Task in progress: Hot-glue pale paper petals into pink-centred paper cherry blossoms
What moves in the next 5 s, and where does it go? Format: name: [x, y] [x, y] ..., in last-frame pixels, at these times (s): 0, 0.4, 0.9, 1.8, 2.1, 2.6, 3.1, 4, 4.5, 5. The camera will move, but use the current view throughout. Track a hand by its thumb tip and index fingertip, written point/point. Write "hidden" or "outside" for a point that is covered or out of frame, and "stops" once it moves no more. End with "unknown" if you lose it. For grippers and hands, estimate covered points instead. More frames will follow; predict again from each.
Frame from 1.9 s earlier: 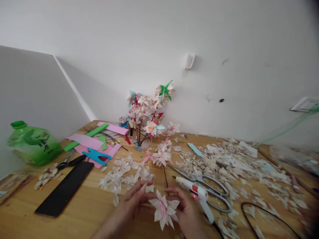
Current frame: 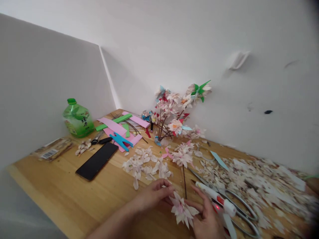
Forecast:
pink-centred paper blossom: [183, 210] [182, 207] [178, 210] [148, 161] [168, 202] [172, 192] [158, 203] [155, 218] stops
white hot glue gun: [219, 201] [219, 201] [219, 201] [219, 201] [220, 202] [220, 205] [225, 205] stops
left hand: [175, 187]/[171, 191] [174, 187]/[170, 182] [177, 205]/[171, 183] [149, 160]/[142, 152] [168, 197]/[166, 181] [163, 164]/[166, 173] [164, 188]/[163, 178] [149, 173]/[151, 164] [145, 194]/[157, 181] [141, 188]/[149, 171]
right hand: [194, 215]/[191, 187] [184, 204]/[191, 186] [179, 206]/[183, 188] unknown

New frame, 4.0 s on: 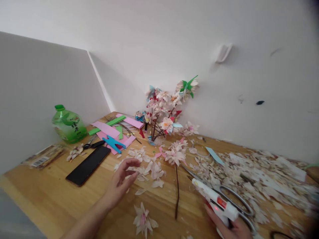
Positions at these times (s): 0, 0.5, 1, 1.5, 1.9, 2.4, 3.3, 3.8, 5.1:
white hot glue gun: [215, 201] [215, 201] [216, 202] [215, 202] [213, 201] [214, 201] [214, 201] [226, 198] [211, 196]
left hand: [136, 174]/[139, 164] [135, 195]/[146, 182] [132, 190]/[139, 172] [111, 189]/[121, 170] [108, 175]/[99, 156] [122, 175]/[126, 159] [122, 175]/[121, 163] [131, 169]/[126, 161] [150, 182]/[162, 170]

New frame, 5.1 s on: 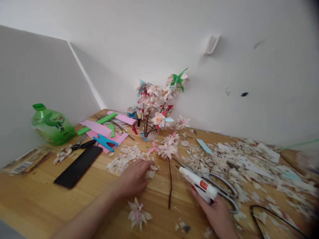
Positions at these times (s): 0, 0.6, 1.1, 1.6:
left hand: [144, 178]/[155, 165] [144, 166]/[143, 155] [145, 165]/[140, 158] [141, 161]/[135, 155]
right hand: [193, 191]/[193, 185] [193, 190]/[192, 186] [196, 188]/[195, 185] [193, 194]/[193, 192]

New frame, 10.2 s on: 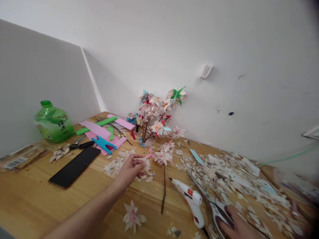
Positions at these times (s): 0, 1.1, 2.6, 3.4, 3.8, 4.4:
white hot glue gun: [190, 194] [189, 195] [184, 201] stops
pale paper petal: [142, 160] [144, 162] [151, 172] [153, 176] stops
left hand: [148, 163]/[143, 158] [151, 166]/[145, 160] [152, 171]/[144, 166] [155, 175]/[146, 168] stops
right hand: [220, 217]/[220, 212] [197, 216]/[193, 197] [176, 202]/[174, 203] [175, 200]/[174, 201] [175, 203]/[172, 201] [175, 202]/[173, 199]

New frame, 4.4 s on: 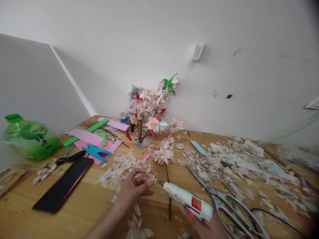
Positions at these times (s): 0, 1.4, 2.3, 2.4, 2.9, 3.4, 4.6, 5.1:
pink-centred paper blossom: [137, 230] [137, 230] [137, 230] [135, 233] [161, 221] [167, 215] [167, 210] [167, 210]
white hot glue gun: [191, 202] [204, 197] stops
pale paper petal: [154, 180] [143, 171] [141, 170] [140, 170] [150, 180] hidden hidden hidden
left hand: [155, 180]/[144, 173] [145, 171]/[137, 165] [141, 170]/[132, 165] [141, 170]/[131, 165] [151, 183]/[145, 169] [152, 211]/[170, 202] [139, 225]/[167, 194] [139, 225]/[172, 198]
right hand: [182, 208]/[179, 202] [197, 202]/[196, 196] [151, 233]/[130, 206] [151, 235]/[131, 206] [165, 216]/[162, 181] [179, 206]/[168, 180] [178, 202]/[170, 178] [174, 200]/[173, 178]

